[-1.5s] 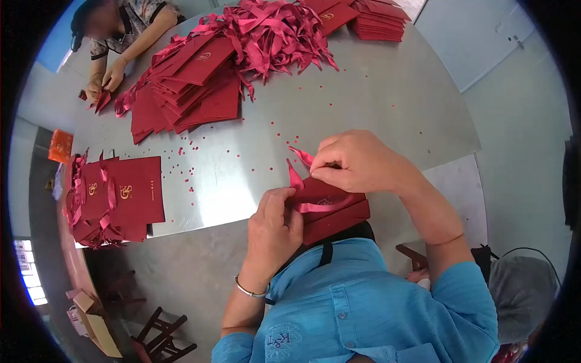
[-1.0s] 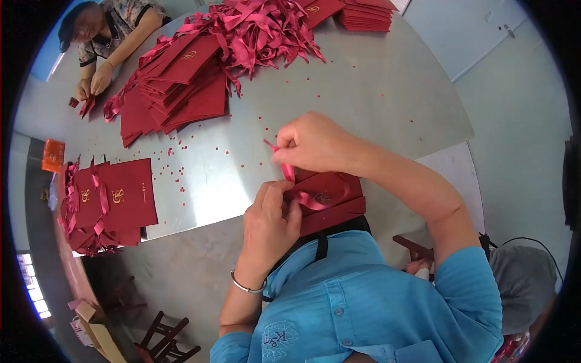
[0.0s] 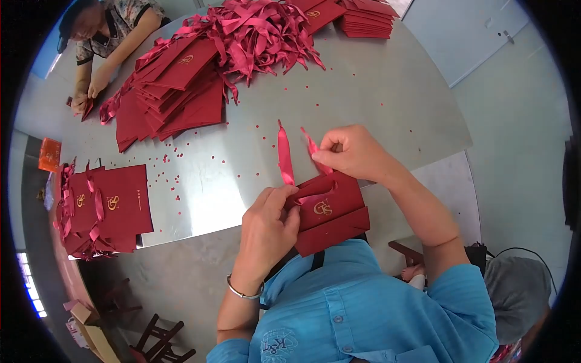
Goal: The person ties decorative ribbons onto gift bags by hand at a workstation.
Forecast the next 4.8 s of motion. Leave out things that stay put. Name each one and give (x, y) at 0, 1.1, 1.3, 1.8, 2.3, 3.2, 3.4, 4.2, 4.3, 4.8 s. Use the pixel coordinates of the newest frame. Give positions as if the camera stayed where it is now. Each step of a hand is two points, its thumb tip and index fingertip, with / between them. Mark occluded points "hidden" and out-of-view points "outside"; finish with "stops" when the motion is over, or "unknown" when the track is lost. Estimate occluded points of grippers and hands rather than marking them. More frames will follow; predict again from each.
pink satin ribbon: (316, 196) (313, 186) (305, 191) (298, 196) (298, 195) (317, 189) (315, 187) (316, 185) (315, 184) (305, 192)
right hand: (317, 162)/(326, 163) (323, 131)/(331, 128) (318, 183)/(317, 180) (309, 195)/(305, 192) (306, 191)/(308, 188) (325, 166)/(333, 166) (323, 160)/(330, 162) (323, 143)/(326, 133) (324, 141)/(326, 132) (314, 193)/(312, 186)

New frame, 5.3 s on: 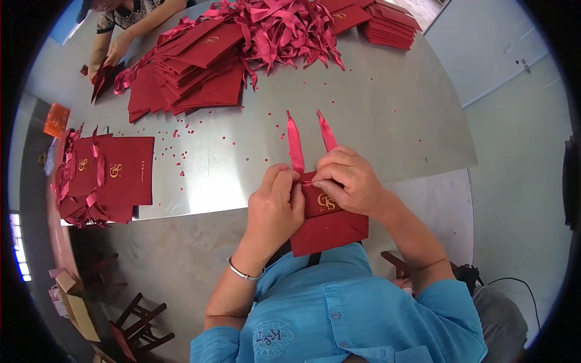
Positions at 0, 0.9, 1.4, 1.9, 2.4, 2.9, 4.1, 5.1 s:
red paper gift bag with gold logo: (327, 210) (336, 208) (339, 205) (333, 210) (333, 209) (329, 212) stops
pink satin ribbon: (309, 183) (335, 177) (336, 142) (340, 180) (339, 178) (327, 186) (310, 184) (309, 182)
left hand: (297, 186)/(295, 178) (322, 182)/(323, 173) (334, 181)/(339, 168) (332, 184)/(335, 173) (330, 183)/(336, 169) (311, 219)/(311, 193) (315, 206)/(291, 147) (309, 192)/(302, 157)
right hand: (317, 183)/(322, 179) (336, 157)/(347, 158) (343, 154)/(350, 158) (342, 157)/(347, 150) (343, 152)/(350, 146) (344, 158)/(346, 148) (319, 190)/(317, 181) (318, 182)/(321, 177)

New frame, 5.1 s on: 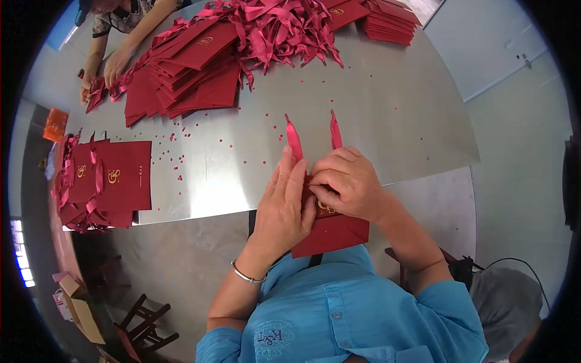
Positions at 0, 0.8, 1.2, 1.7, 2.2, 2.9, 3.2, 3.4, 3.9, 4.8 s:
red paper gift bag with gold logo: (327, 215) (336, 212) (336, 211) (335, 209) (334, 205) (393, 51) (321, 122) (320, 125) (319, 130) (308, 131)
pink satin ribbon: (308, 185) (336, 182) (335, 179) (333, 177) (338, 175) outside (271, 85) (270, 85) (262, 77) (248, 76)
left hand: (308, 195)/(301, 159) (337, 192)/(328, 168) (337, 193)/(328, 172) (338, 193)/(329, 172) (341, 191)/(333, 159) (255, 172)/(237, 149) (258, 167)/(252, 154) (289, 138)/(279, 119) (291, 98)/(288, 91) (275, 88)/(263, 87)
right hand: (318, 185)/(320, 179) (339, 166)/(351, 164) (343, 155)/(348, 154) (343, 152)/(349, 151) (375, 216)/(383, 201) (430, 104)/(433, 84) (337, 168)/(332, 149) (335, 171)/(331, 152) (326, 178)/(323, 160) (276, 39)/(278, 41)

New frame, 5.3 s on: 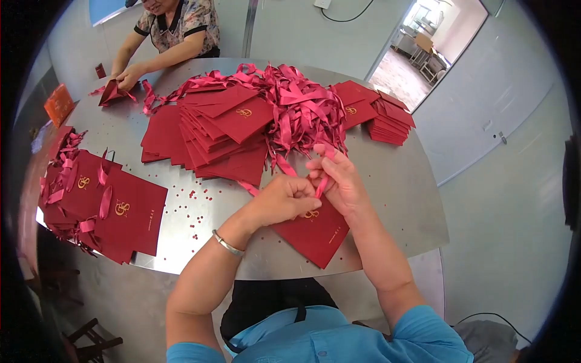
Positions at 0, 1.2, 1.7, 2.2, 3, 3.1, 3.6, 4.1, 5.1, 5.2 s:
red paper gift bag with gold logo: (313, 223) (313, 223) (313, 223) (313, 223) (311, 224) (311, 225) (291, 234) (284, 235) (289, 234) (289, 234)
pink satin ribbon: (285, 167) (285, 167) (285, 167) (285, 167) (293, 172) (296, 172) (297, 173) (297, 174) (302, 169) (301, 169)
pink satin ribbon: (327, 163) (360, 183) (333, 199) (328, 211) (335, 211) (340, 215) (334, 228) (327, 227) (332, 228) (332, 235)
left hand: (318, 203)/(312, 208) (304, 227)/(303, 222) (308, 193)/(308, 189) (305, 186)/(305, 187) (301, 195)/(297, 190) (303, 198)/(299, 196) (294, 199)/(299, 198) (289, 201)/(293, 200) (299, 204)/(307, 196) (299, 204)/(308, 193)
right hand: (326, 157)/(318, 151) (407, 140)/(403, 137) (326, 177)/(321, 175) (317, 189)/(313, 184) (328, 173)/(328, 171) (326, 174)/(326, 171) (313, 189)/(312, 188) (306, 186)/(304, 182) (307, 179)/(306, 175) (306, 178)/(306, 174)

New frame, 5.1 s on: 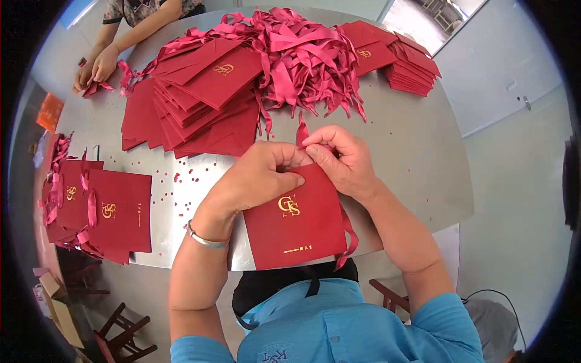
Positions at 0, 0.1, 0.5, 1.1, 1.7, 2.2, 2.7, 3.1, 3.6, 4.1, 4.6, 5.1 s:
red paper gift bag with gold logo: (292, 214) (293, 214) (297, 214) (300, 217) (304, 219) (304, 217) (300, 214) (299, 213) (298, 213) (297, 215) (298, 210) (303, 215)
pink satin ribbon: (302, 133) (301, 133) (303, 130) (306, 130) (306, 131) (305, 129) (288, 132) (282, 131) (282, 132) (281, 134) (275, 130) (285, 131)
pink satin ribbon: (344, 213) (343, 223) (345, 258) (342, 264) (341, 265) (342, 263) (340, 252) (337, 249) (337, 249) (339, 247) (337, 242) (343, 208)
left hand: (300, 182)/(310, 170) (300, 181)/(311, 166) (299, 181)/(308, 151) (297, 182)/(306, 150) (300, 180)/(308, 149) (311, 180)/(313, 149) (298, 171)/(303, 163) (294, 167)/(301, 162) (293, 169)/(302, 163) (292, 170)/(299, 164) (286, 163)/(293, 158) (294, 169)/(296, 159)
right hand: (308, 148)/(308, 143) (308, 147)/(308, 141) (310, 144)/(307, 140) (309, 146)/(308, 145) (307, 148)/(306, 146) (308, 145)/(307, 143) (316, 155)/(318, 148) (315, 166)/(312, 163) (314, 170)/(313, 168) (304, 178)/(303, 178) (303, 175)/(307, 171) (313, 171)/(312, 159)

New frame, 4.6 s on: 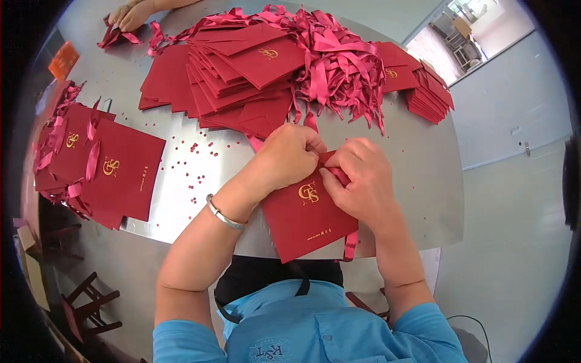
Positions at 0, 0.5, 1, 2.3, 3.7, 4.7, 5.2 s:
red paper gift bag with gold logo: (309, 205) (313, 212) (322, 223) (316, 225) (325, 230) (321, 231) (321, 221)
pink satin ribbon: (310, 122) (318, 126) (276, 152) (348, 156) (334, 156) (335, 158) (334, 144)
pink satin ribbon: (351, 238) (358, 208) (369, 213) (341, 216) (341, 213) (339, 213) (350, 207)
left hand: (312, 155)/(319, 153) (319, 163)/(322, 153) (335, 181)/(340, 159) (333, 191)/(340, 181) (323, 188)/(332, 184) (323, 190)/(332, 181) (322, 177)/(327, 169)
right hand: (329, 169)/(336, 166) (341, 167)/(343, 155) (350, 168)/(342, 157) (363, 161)/(362, 148) (343, 130)/(348, 126) (340, 133)/(344, 125) (350, 158)/(355, 163)

